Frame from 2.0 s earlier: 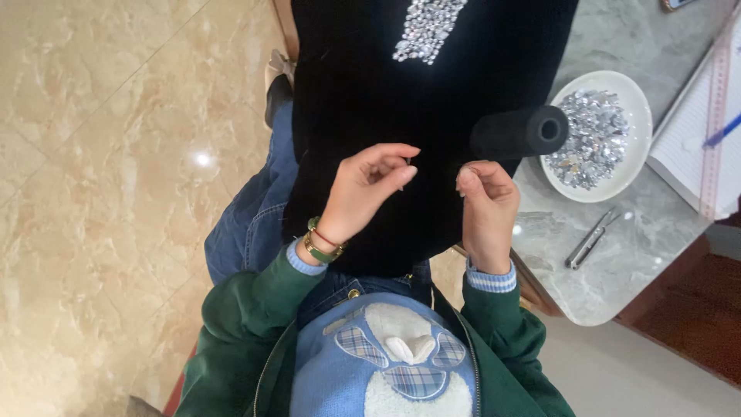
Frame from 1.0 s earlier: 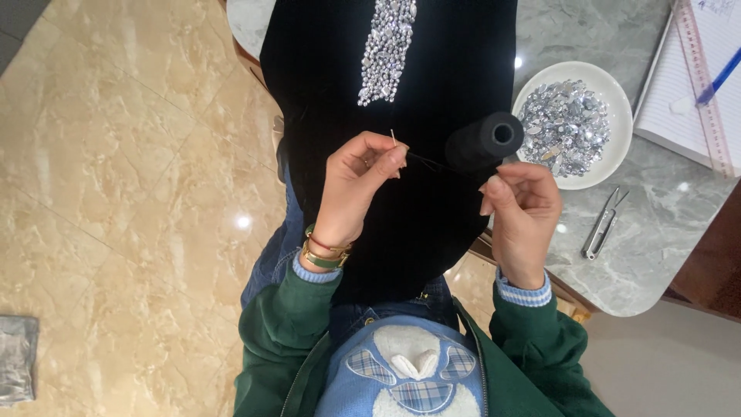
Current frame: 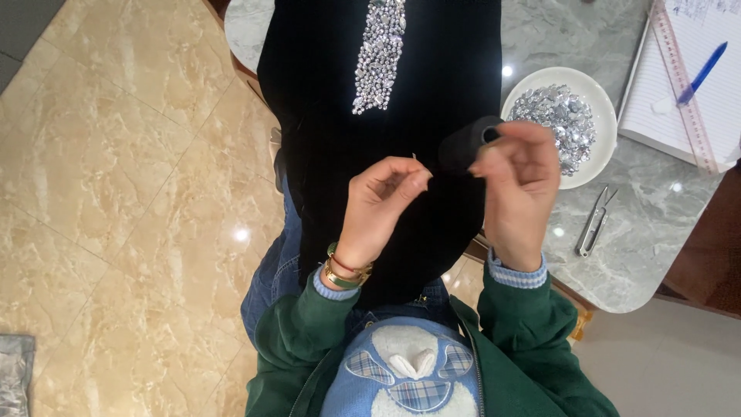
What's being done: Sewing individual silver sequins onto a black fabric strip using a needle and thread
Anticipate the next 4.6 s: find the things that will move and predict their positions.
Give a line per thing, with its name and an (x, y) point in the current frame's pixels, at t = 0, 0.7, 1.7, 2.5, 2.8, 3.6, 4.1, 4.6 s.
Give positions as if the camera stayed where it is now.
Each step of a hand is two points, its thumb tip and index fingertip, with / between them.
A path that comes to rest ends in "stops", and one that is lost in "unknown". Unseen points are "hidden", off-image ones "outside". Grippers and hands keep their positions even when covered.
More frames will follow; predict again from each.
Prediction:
thin silver sewing needle: (416, 160) (423, 175) (378, 160) (371, 152) (368, 149) (365, 148) (357, 151) (356, 152)
black thread strand: (449, 173) (428, 178) (390, 167) (378, 162) (377, 157) hidden hidden hidden
left hand: (427, 174)/(429, 171) (425, 181)/(426, 181) (388, 168)/(381, 142) (379, 160)/(385, 156) (373, 162)/(380, 155) (367, 159)/(370, 148) (360, 159)/(359, 149) (356, 160)/(356, 151)
right hand: (489, 150)/(508, 128) (434, 168)/(418, 165) (395, 167)/(394, 163) (384, 162)/(381, 158) (381, 155)/(382, 152) (360, 155)/(358, 153) stops

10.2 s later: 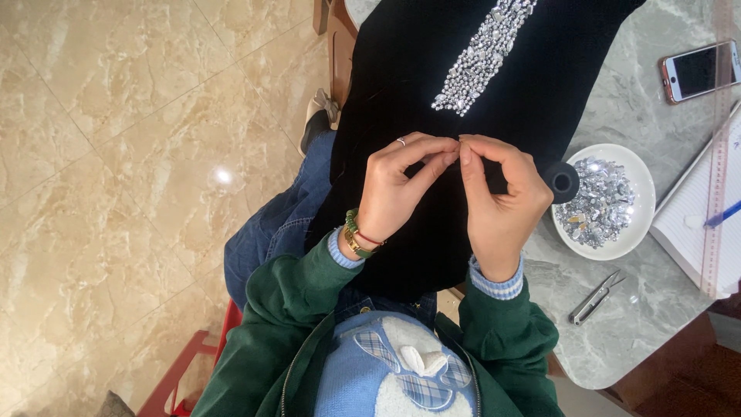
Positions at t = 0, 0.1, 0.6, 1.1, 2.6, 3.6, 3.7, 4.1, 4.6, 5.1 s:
thin silver sewing needle: (457, 142) (458, 143) (456, 142) (456, 142) (377, 129) (437, 169) (436, 168) (432, 163) stops
black thread strand: hidden hidden hidden hidden (430, 184) (457, 171) (453, 171) (438, 174) (440, 163) hidden
left hand: (453, 153)/(459, 146) (453, 152)/(459, 147) (451, 152)/(458, 145) (452, 153)/(458, 145) (386, 139)/(386, 131) (440, 182)/(441, 177) (439, 181)/(440, 177) (434, 176)/(436, 172) stops
right hand: (467, 144)/(465, 147) (466, 145)/(465, 146) (462, 143)/(462, 143) (462, 144)/(462, 144) (430, 193)/(433, 188) (470, 170)/(473, 147) (462, 177)/(467, 144) (434, 178)/(436, 176) (446, 160)/(450, 156) (439, 161)/(442, 157)

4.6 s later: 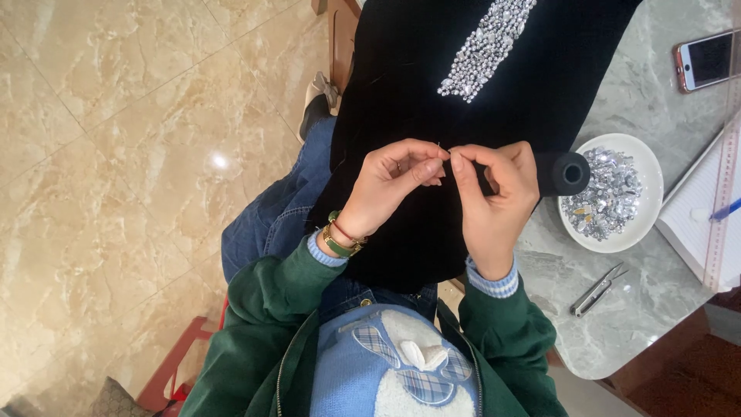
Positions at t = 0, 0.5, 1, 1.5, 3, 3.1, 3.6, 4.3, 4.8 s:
black thread strand: (448, 152) hidden hidden hidden hidden hidden hidden (433, 159) (436, 157)
left hand: (441, 160)/(447, 152) (439, 162)/(444, 156) (437, 158)/(441, 153) (433, 154)/(438, 148) (429, 152)/(436, 147) (429, 152)/(436, 147) (430, 151)/(436, 144) (425, 151)/(428, 153) (427, 160)/(429, 162)
right hand: (455, 149)/(460, 145) (448, 150)/(451, 146) (445, 149)/(442, 154) (449, 148)/(446, 152) (444, 148)/(441, 153) (444, 149)/(443, 153) (445, 147)/(443, 151) (440, 156)/(436, 160) (541, 307)/(536, 310)

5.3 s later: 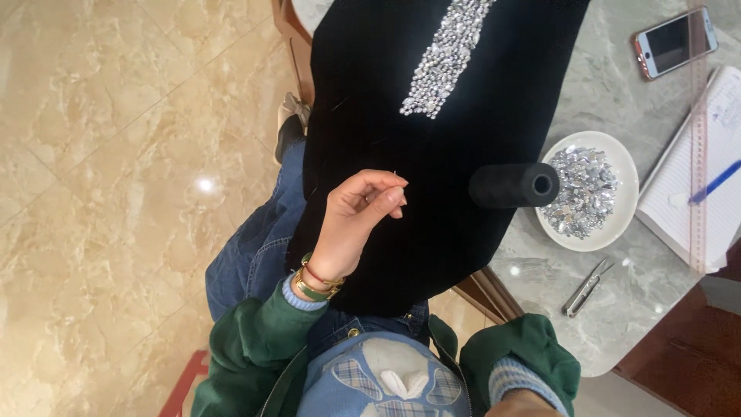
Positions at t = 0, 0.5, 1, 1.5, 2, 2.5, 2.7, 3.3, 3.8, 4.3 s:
left hand: (399, 189)/(404, 182) (397, 190)/(400, 181) (386, 182)/(386, 174) (380, 183)/(382, 177) stops
right hand: (527, 354)/(527, 362) (405, 189)/(406, 186) (391, 179)/(390, 185) stops

